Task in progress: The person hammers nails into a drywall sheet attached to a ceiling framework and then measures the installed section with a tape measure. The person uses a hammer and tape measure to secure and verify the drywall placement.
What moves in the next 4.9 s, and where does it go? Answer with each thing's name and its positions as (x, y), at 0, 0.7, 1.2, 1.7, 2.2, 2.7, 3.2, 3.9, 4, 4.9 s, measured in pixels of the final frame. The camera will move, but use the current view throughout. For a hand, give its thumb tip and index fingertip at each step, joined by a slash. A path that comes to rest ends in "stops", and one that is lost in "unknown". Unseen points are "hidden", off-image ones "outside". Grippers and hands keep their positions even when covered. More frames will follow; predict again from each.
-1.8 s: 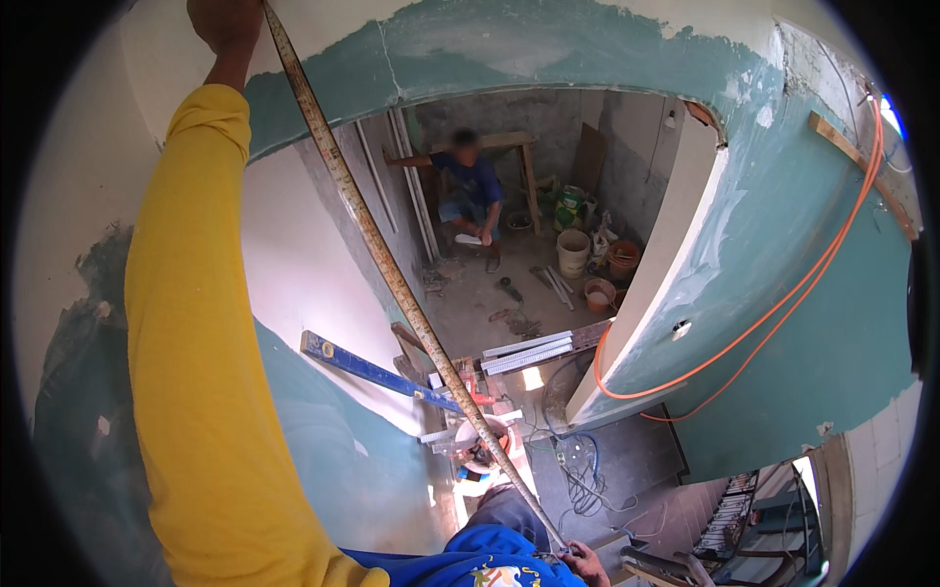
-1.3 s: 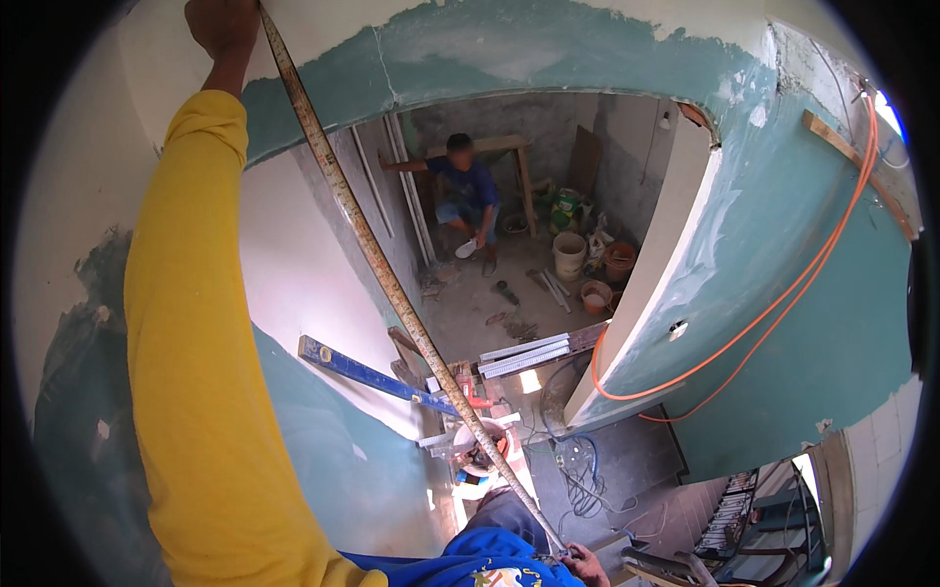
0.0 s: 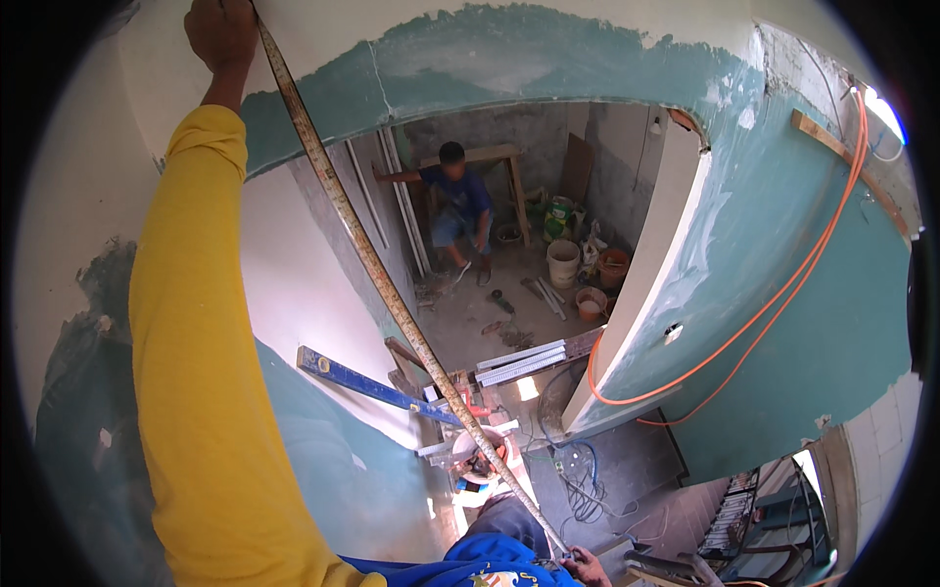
tape measure with black case and worn yellow blade: (391, 296) (390, 296) (386, 280) (381, 266) (381, 270) (388, 289) stops

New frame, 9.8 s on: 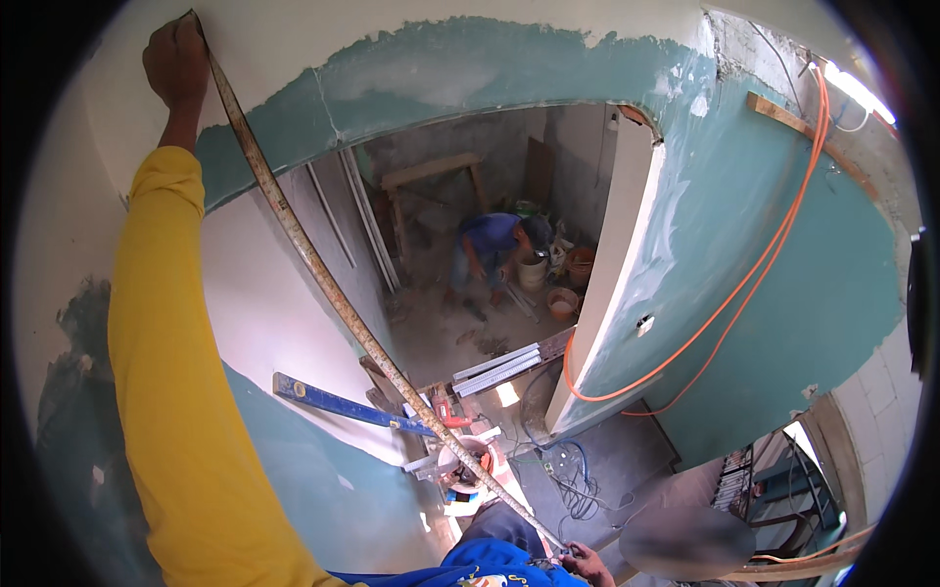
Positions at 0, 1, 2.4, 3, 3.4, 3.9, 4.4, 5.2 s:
tape measure with black case and worn yellow blade: (344, 308) (347, 308) (303, 137) outside outside outside outside outside
right hand: (559, 558)/(563, 548) (560, 555)/(564, 545) (632, 400)/(619, 402) (690, 244)/(665, 251) (710, 78)/(694, 97) (701, 14)/(688, 30) (701, 3)/(687, 19) outside/(682, 13)

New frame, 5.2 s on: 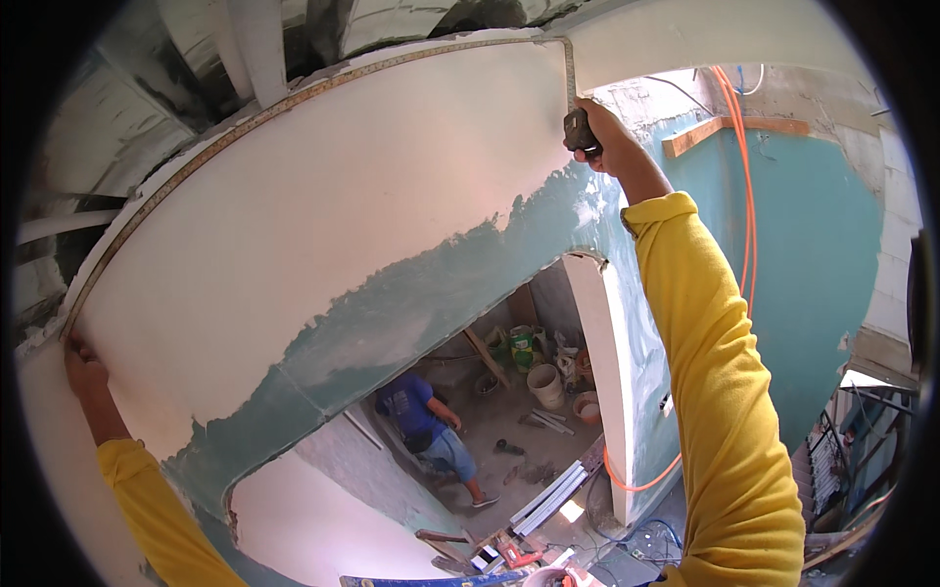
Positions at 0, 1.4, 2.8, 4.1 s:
tape measure with black case and worn yellow blade: (286, 104) (296, 95) (393, 463) (629, 396)
left hand: (69, 339)/(72, 328) (62, 340)/(67, 332) (104, 396)/(109, 392) (261, 493)/(266, 476)
right hand: (574, 100)/(571, 127) (569, 104)/(561, 129) (674, 558)/(668, 555) (744, 527)/(734, 524)

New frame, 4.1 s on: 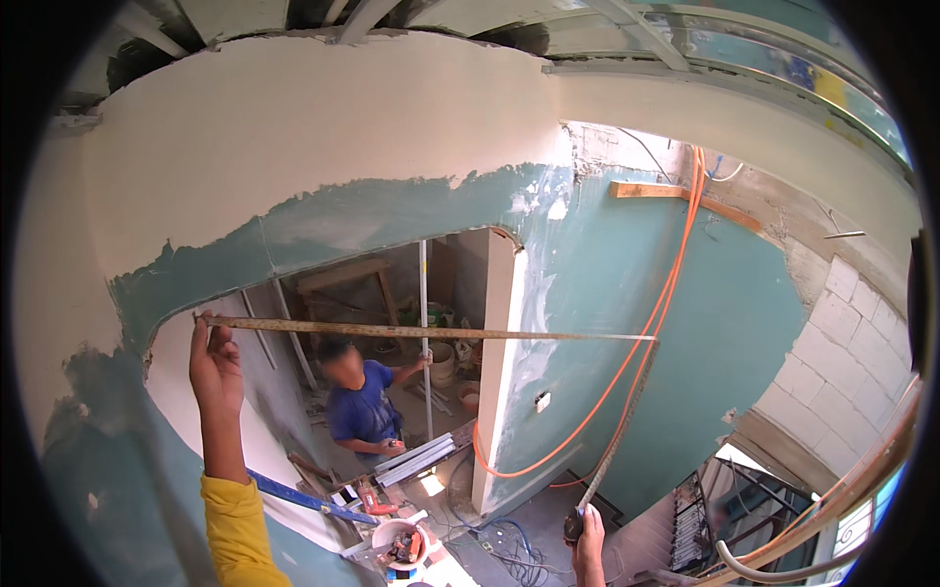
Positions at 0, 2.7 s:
tape measure with black case and worn yellow blade: (507, 335) (187, 451)
right hand: (590, 511)/(581, 507) (495, 566)/(487, 563)

